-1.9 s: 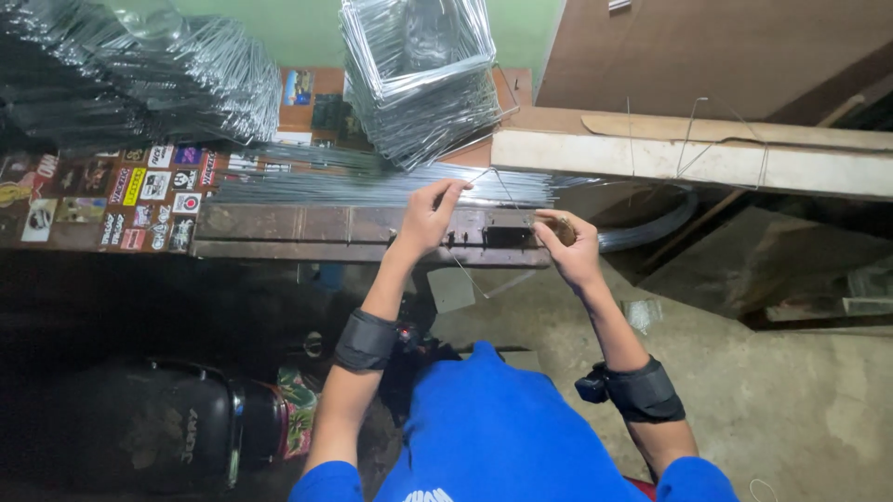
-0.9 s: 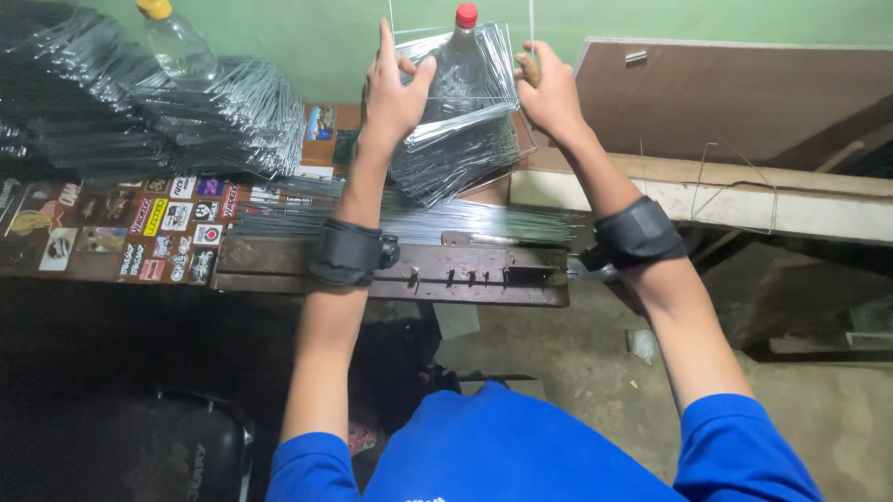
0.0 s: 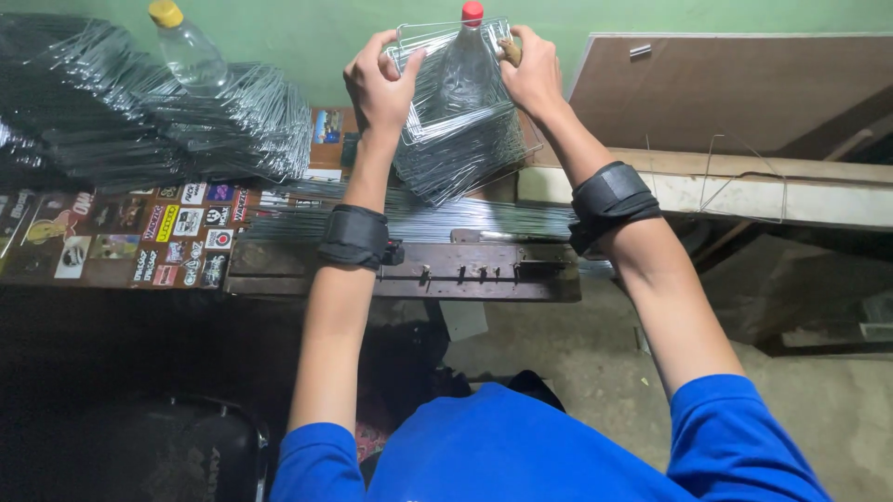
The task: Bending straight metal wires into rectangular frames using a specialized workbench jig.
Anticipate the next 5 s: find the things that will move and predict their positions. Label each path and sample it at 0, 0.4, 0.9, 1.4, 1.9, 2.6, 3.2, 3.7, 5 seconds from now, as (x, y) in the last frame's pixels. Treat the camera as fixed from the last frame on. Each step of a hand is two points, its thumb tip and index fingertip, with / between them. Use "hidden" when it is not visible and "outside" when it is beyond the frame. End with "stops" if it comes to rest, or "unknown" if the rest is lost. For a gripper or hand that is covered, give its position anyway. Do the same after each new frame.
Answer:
rectangular wire frame: (453, 67) (453, 62) (457, 57) (463, 61) (459, 81) (449, 88) hidden hidden hidden
wooden-handled bending tool: (511, 52) (532, 30) (529, 22) (522, 25) (520, 43) (517, 64) (532, 209) (520, 214) (535, 199)
left hand: (423, 52)/(399, 38) (410, 26)/(387, 33) (419, 62)/(388, 52) (434, 52)/(412, 30) (416, 79)/(403, 68) (414, 91)/(365, 54) (414, 207)/(411, 192) (433, 222)/(432, 221) (420, 220)/(402, 197)
right hand: (507, 54)/(510, 40) (508, 33)/(521, 26) (518, 27)/(512, 26) (516, 30)/(513, 24) (512, 50)/(512, 38) (502, 64)/(511, 31) (535, 221)/(529, 207) (520, 231)/(516, 215) (510, 198)/(538, 197)

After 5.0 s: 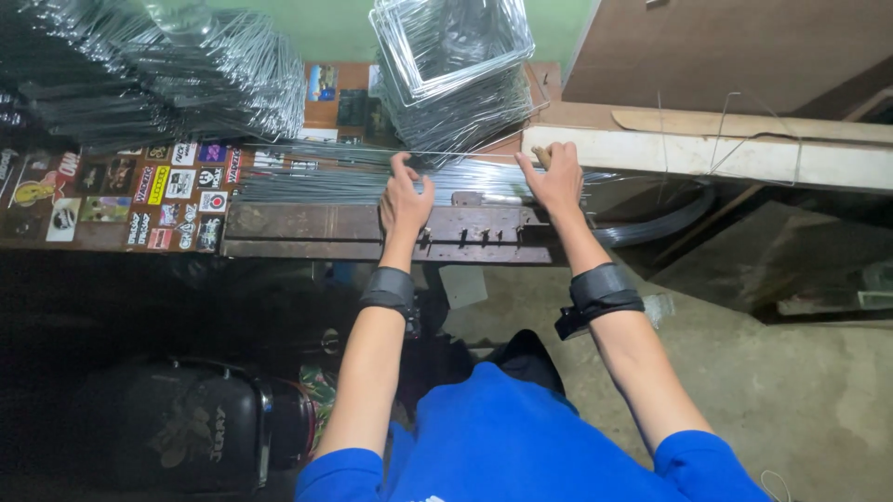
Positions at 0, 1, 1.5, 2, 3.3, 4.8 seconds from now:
wooden-handled bending tool: (543, 156) (591, 171) (651, 226) (692, 236) (643, 242) (636, 172)
thin metal wire: (467, 155) (531, 171) (611, 231) (641, 242) (621, 243) (622, 242)
left hand: (425, 178)/(406, 154) (396, 196)/(392, 187) (443, 234)/(377, 241) (478, 253)/(448, 227) (487, 260)/(448, 228) (484, 262)/(450, 228)
right hand: (518, 154)/(546, 155) (557, 167)/(591, 163) (616, 226)/(632, 230) (657, 234)/(676, 245) (620, 243)/(634, 241) (646, 135)/(630, 153)

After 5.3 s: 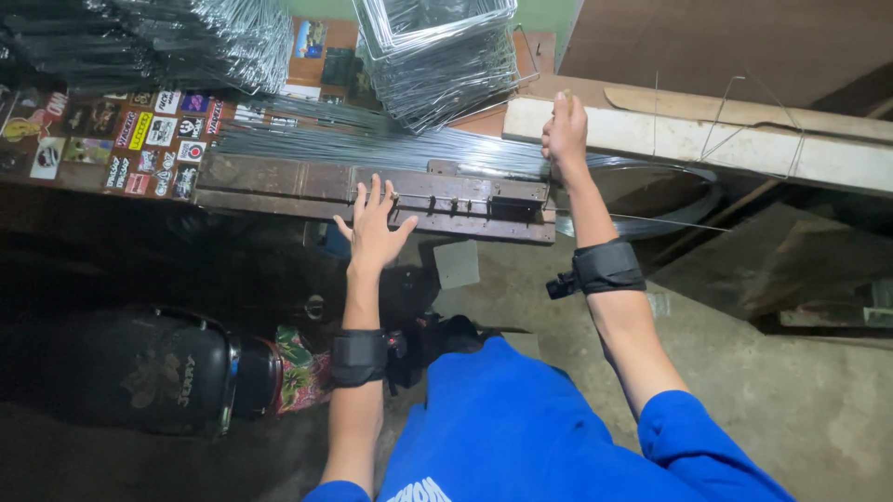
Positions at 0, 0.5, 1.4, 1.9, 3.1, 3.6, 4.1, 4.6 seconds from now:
wooden-handled bending tool: (561, 137) (555, 137) (578, 159) (587, 164) (602, 206) (598, 235) (594, 251) (592, 229)
thin metal wire: (555, 212) (555, 210) (552, 208) (552, 213) (534, 208) stops
right hand: (560, 91)/(556, 108) (550, 101)/(543, 112) (594, 121)/(585, 126) (610, 131)/(602, 137) (620, 193)/(639, 195) (611, 235)/(626, 240) (606, 256)/(620, 264) (575, 227)/(591, 234)

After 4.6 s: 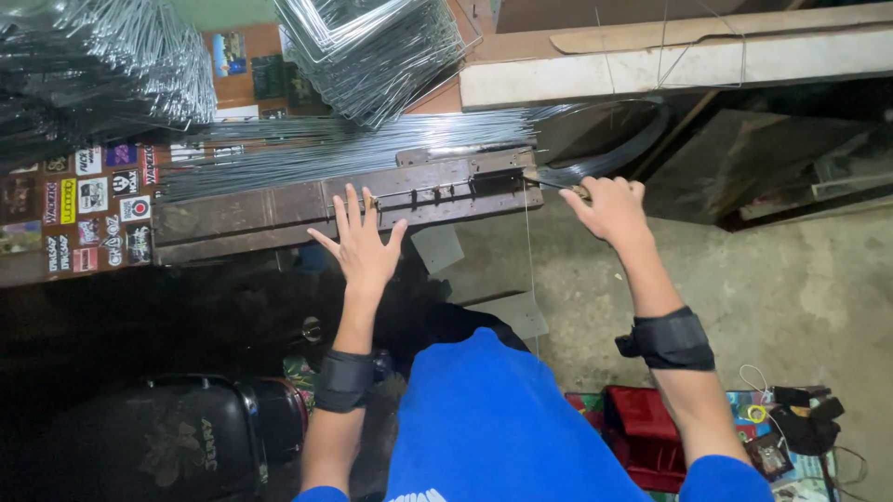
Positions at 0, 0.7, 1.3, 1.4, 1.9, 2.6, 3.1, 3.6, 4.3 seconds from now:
wooden-handled bending tool: (586, 190) (547, 247) (594, 195) (584, 183) (539, 172) (548, 162) (549, 174) (602, 126) (570, 119)
thin metal wire: (525, 181) (530, 186) (529, 180) (524, 174) (483, 174) (485, 182) stops
left hand: (404, 224)/(364, 190) (401, 229)/(374, 192) (425, 224)/(418, 216) (443, 228)/(443, 215) (464, 191)/(461, 173) (462, 189)/(462, 183) (463, 196)/(469, 182) (458, 193)/(466, 181) (465, 198)/(466, 184)
right hand: (570, 192)/(586, 194) (525, 251)/(524, 235) (575, 184)/(578, 178) (571, 172)/(578, 165) (533, 173)/(527, 159) (532, 177)/(535, 168) (544, 188)/(538, 166) (592, 131)/(587, 118) (558, 160)/(560, 139)

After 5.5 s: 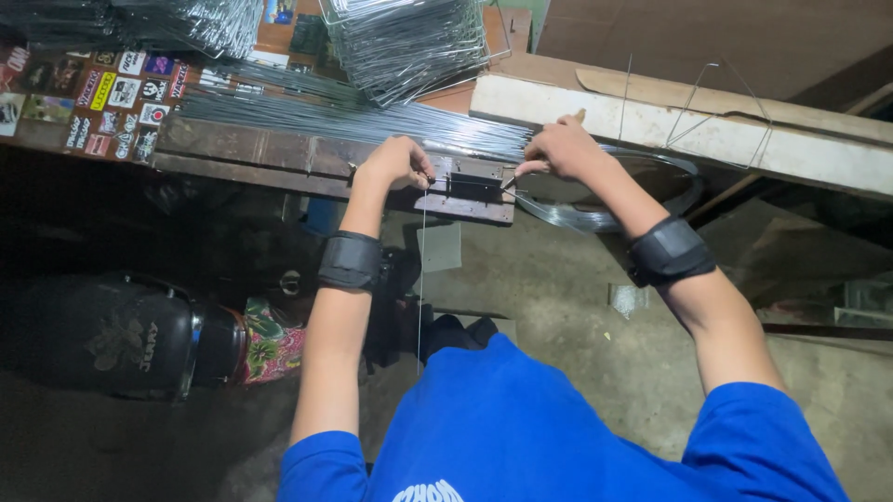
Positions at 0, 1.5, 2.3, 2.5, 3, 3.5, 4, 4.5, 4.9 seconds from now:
wooden-handled bending tool: (547, 148) (551, 221) (497, 250) (489, 247) (494, 183) (486, 177) (496, 184) (569, 153) (553, 130)
thin metal wire: (449, 183) (467, 181) (458, 174) (438, 169) (415, 173) (420, 193) (426, 208) (442, 212) (449, 208)
left hand: (423, 186)/(428, 175) (426, 183)/(432, 172) (421, 183)/(429, 156) (432, 175)/(444, 142) (381, 170)/(378, 142) (378, 171)/(373, 158) (377, 177)/(381, 167) (374, 175)/(385, 160) (385, 170)/(394, 147)
right hand: (519, 173)/(532, 163) (520, 196)/(538, 220) (471, 251)/(476, 242) (465, 245)/(470, 237) (484, 176)/(482, 166) (483, 180)/(475, 161) (490, 185)/(492, 165) (526, 164)/(555, 161) (513, 171)/(541, 148)

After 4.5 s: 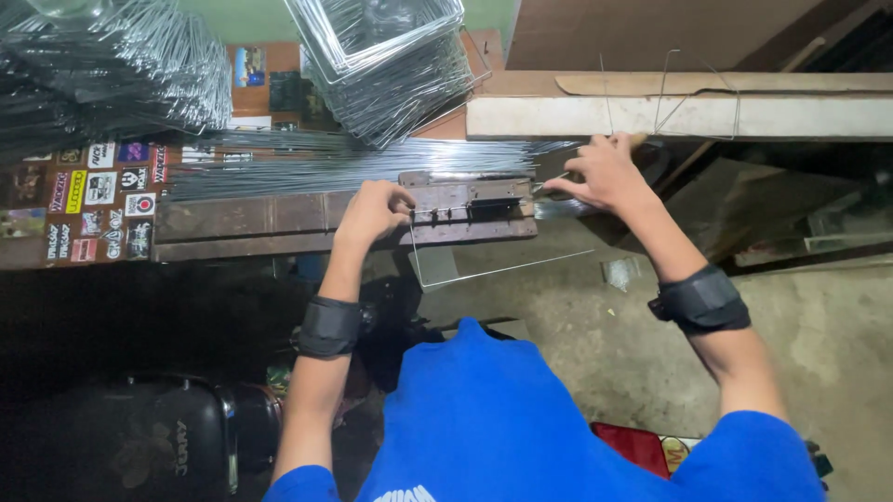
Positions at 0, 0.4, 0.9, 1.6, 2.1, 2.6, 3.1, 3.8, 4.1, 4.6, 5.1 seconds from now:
wooden-handled bending tool: (589, 163) (568, 144) (553, 139) (548, 143) (558, 142) (593, 180) (597, 200) (599, 205) (599, 214) (595, 237) (605, 235)
thin metal wire: (479, 241) (484, 236) (488, 237) (489, 235) (487, 234) (493, 241) (491, 242) (492, 246) stops
left hand: (405, 220)/(411, 203) (415, 212)/(419, 188) (422, 212)/(424, 186) (422, 213)/(428, 187) (419, 216)/(424, 203) (421, 224)/(429, 208) (420, 225)/(426, 209) (422, 229)/(427, 213) stops
right hand: (551, 181)/(575, 171) (537, 189)/(557, 161) (538, 194)/(544, 164) (541, 193)/(547, 165) (542, 193)/(548, 163) (553, 205)/(571, 193) (554, 204)/(572, 208) (553, 212)/(579, 214) (553, 216)/(576, 221) (552, 219)/(578, 240) (569, 258)/(593, 241)

